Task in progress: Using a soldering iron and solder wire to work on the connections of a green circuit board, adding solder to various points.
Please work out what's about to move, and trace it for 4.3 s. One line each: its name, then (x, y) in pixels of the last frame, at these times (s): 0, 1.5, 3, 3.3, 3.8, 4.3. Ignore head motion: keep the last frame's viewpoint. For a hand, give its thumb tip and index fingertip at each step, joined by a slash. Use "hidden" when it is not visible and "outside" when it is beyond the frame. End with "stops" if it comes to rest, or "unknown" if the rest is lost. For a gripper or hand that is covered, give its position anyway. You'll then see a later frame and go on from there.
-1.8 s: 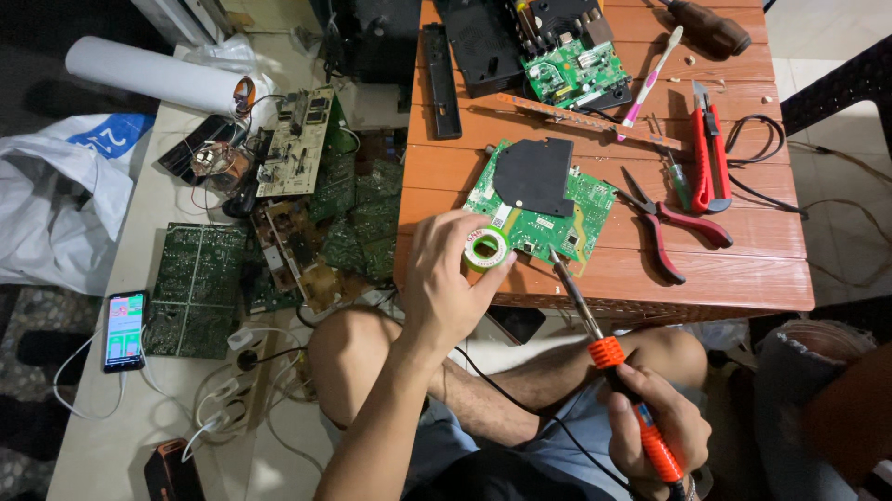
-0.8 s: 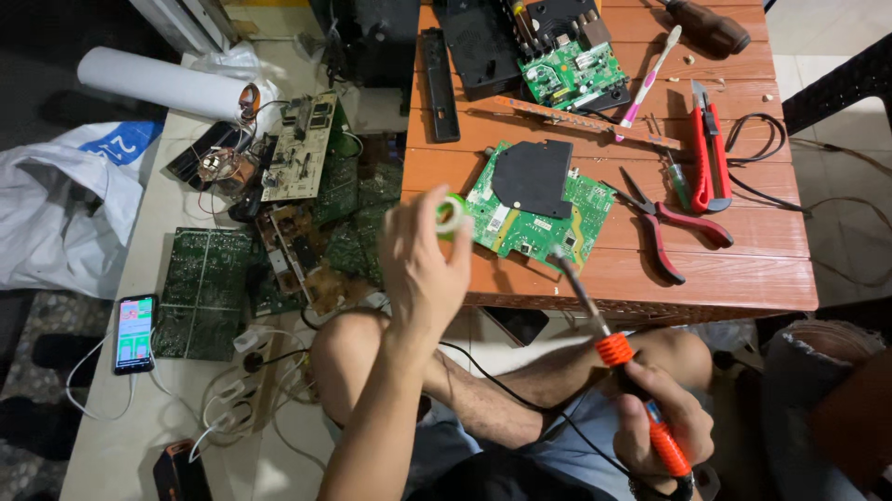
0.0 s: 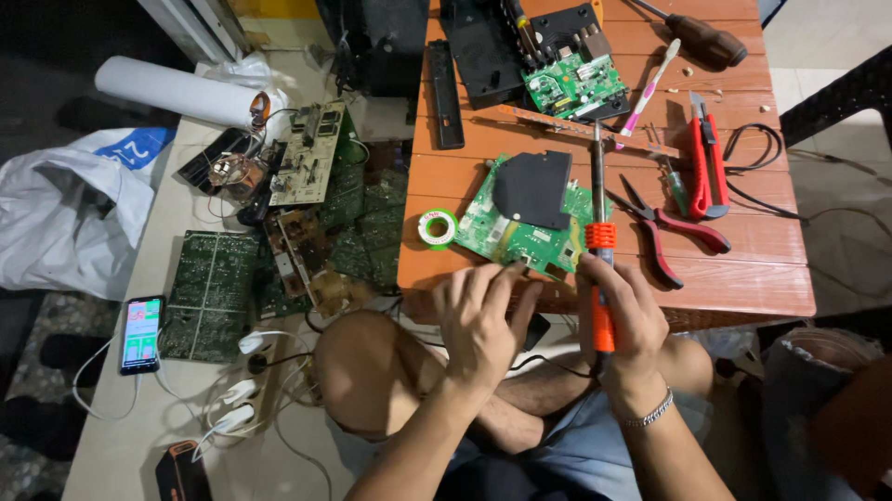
orange and black soldering iron: (601, 237) (623, 345) (616, 366) (614, 363) (584, 282) (602, 286)
green circuit board with black plate: (530, 216) (540, 238) stops
left hand: (543, 287)/(521, 270) (518, 280)/(517, 285) (512, 280)/(516, 283) (515, 280)/(519, 284) (524, 279)/(522, 285) (532, 283)/(534, 292)
right hand: (584, 277)/(578, 258) (653, 402)/(658, 361) (663, 412)/(651, 376) (661, 407)/(646, 373) (566, 319)/(575, 304) (582, 319)/(582, 306)

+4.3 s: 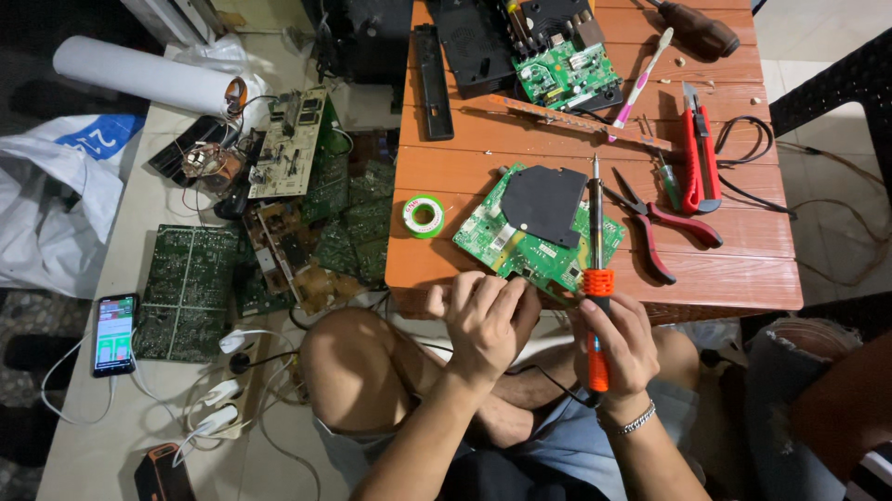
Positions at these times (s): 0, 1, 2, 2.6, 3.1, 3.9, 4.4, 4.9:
orange and black soldering iron: (598, 283) (642, 289) (674, 394) (664, 391) (665, 404) (661, 409) (672, 338) (598, 238)
green circuit board with black plate: (539, 231) (557, 253) (547, 260) (548, 257) (549, 258) (548, 254) (551, 255) (520, 215)
left hand: (527, 281)/(529, 290) (571, 307)/(563, 317) (574, 327)/(583, 320) (569, 323)/(581, 314) (572, 313)/(582, 309) (569, 310)/(574, 307) (540, 348)/(545, 353) (498, 276)/(498, 273)
right hand: (577, 317)/(577, 303) (623, 322)/(625, 308) (713, 457)/(698, 410) (710, 447)/(686, 405) (712, 461)/(688, 420) (699, 465)/(677, 424) (655, 385)/(663, 358) (577, 283)/(591, 258)

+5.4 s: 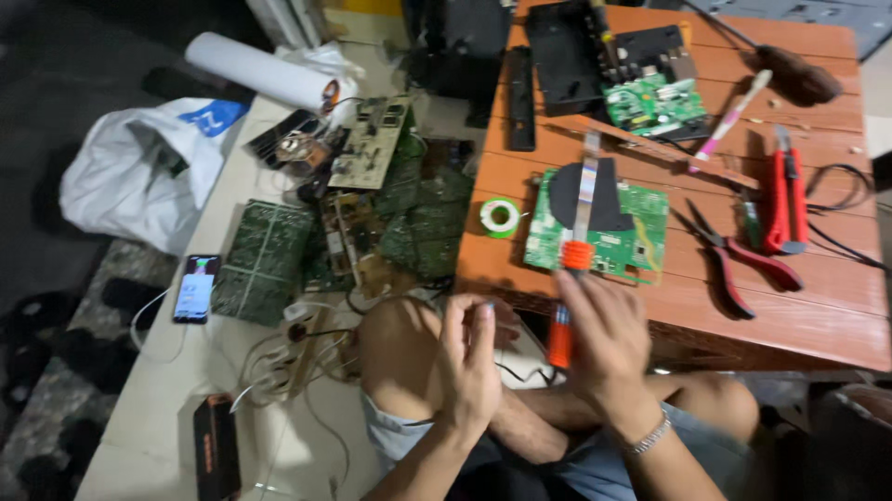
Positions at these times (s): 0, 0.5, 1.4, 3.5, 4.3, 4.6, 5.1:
orange and black soldering iron: (577, 256) (424, 186) (419, 206) (410, 231) (423, 236) stops
red utility knife: (785, 193) (785, 193) (785, 193) (785, 193) (816, 158) (753, 185) (712, 191)
left hand: (487, 305)/(499, 304) (376, 242)/(387, 239) (378, 229)/(371, 222) (390, 262)/(387, 259) (691, 144)/(690, 154) (671, 148)/(674, 158) (665, 156)/(668, 167)
right hand: (566, 307)/(558, 276) (429, 254)/(413, 199) (723, 383)/(731, 338) (860, 417)/(843, 373) (795, 184)/(828, 143) (717, 202)/(747, 141) (693, 211)/(714, 157)

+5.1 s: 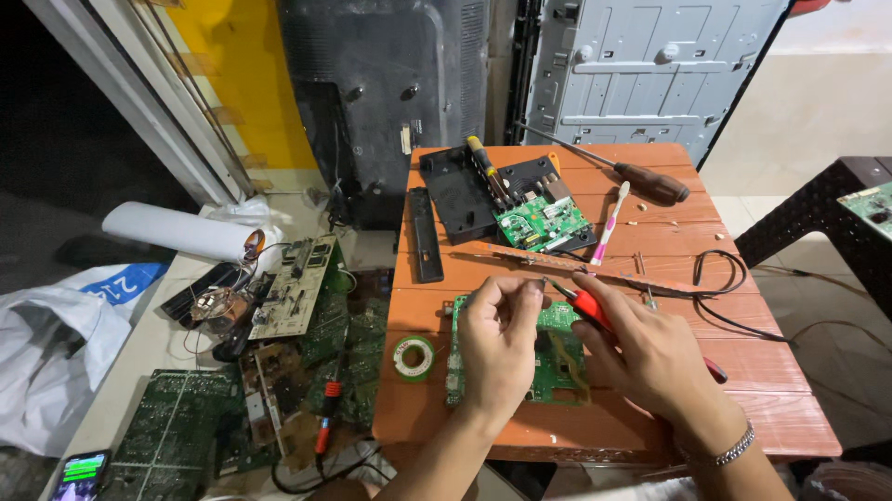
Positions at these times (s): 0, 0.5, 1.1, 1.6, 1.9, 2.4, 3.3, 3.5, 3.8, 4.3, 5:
red utility knife: (590, 309) (582, 318) (586, 319) (582, 316) (582, 322) (581, 329) (596, 374) (600, 375) (599, 362) stops
left hand: (531, 287)/(538, 296) (527, 288)/(533, 299) (522, 288)/(529, 295) (523, 289)/(528, 296) (523, 291)/(527, 295) (527, 295)/(530, 293) (533, 299)/(535, 298) (535, 299)/(538, 299) (534, 300)/(538, 294) (552, 306)/(548, 303) (539, 303)/(542, 302)
right hand: (580, 330)/(580, 278) (573, 332)/(579, 279) (578, 332)/(577, 280) (576, 328)/(581, 280) (575, 334)/(575, 284) (578, 340)/(558, 290) (585, 342)/(569, 360) (590, 343)/(569, 363) (597, 339)/(567, 306) (596, 344)/(574, 304) (590, 350)/(574, 301)

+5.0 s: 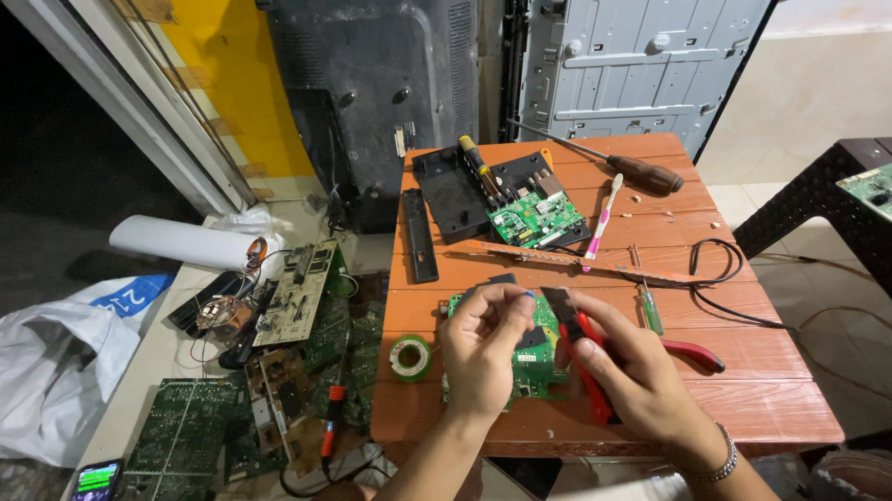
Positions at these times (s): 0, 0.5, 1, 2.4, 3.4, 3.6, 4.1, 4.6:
red utility knife: (585, 355) (583, 349) (585, 349) (583, 340) (574, 331) (594, 320) (593, 214) (599, 240)
tiny blue electronic component: (530, 294) (536, 300) (533, 304) (533, 303) (536, 300) (535, 290) (560, 214) (542, 206)
left hand: (526, 301)/(530, 300) (532, 308)/(538, 307) (533, 310)/(536, 313) (530, 311)/(527, 300) (533, 306)/(532, 302) (535, 295)/(533, 290) (564, 224)/(563, 211) (538, 214)/(538, 201)
right hand: (580, 347)/(563, 298) (577, 344)/(563, 294) (575, 344)/(554, 308) (574, 345)/(561, 297) (569, 339)/(560, 288) (585, 316)/(578, 273) (557, 207)/(564, 176) (588, 216)/(607, 179)

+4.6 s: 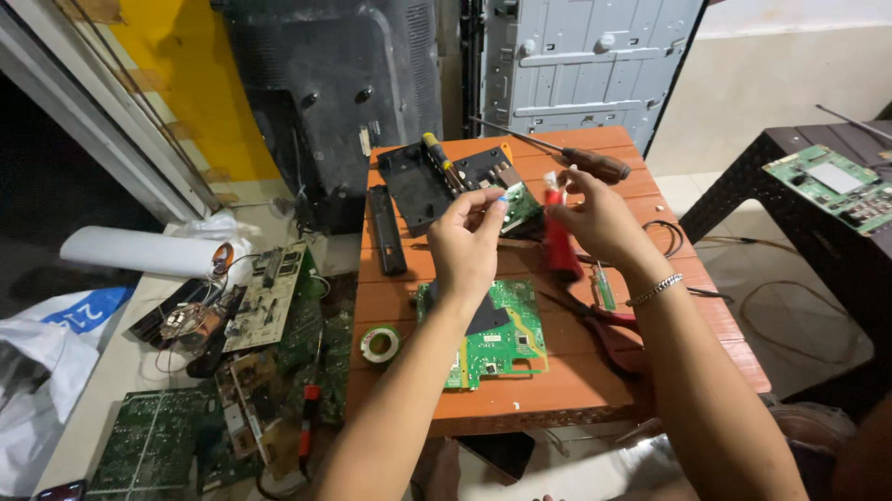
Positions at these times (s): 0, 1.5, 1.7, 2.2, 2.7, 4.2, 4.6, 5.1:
red utility knife: (559, 230) (546, 207) (546, 207) (546, 207) (546, 207) (546, 207) (549, 221) (544, 225)
red-handled needle-nose pliers: (599, 323) (513, 220) (517, 219) (541, 219) (537, 228) (609, 213) (631, 251) (631, 251)
right hand: (547, 207)/(563, 171) (526, 235)/(542, 235) (527, 237)/(545, 240) (527, 236)/(549, 248) (524, 239)/(543, 250) (596, 221)/(618, 232) (537, 248)/(556, 214) (555, 220)/(545, 180)

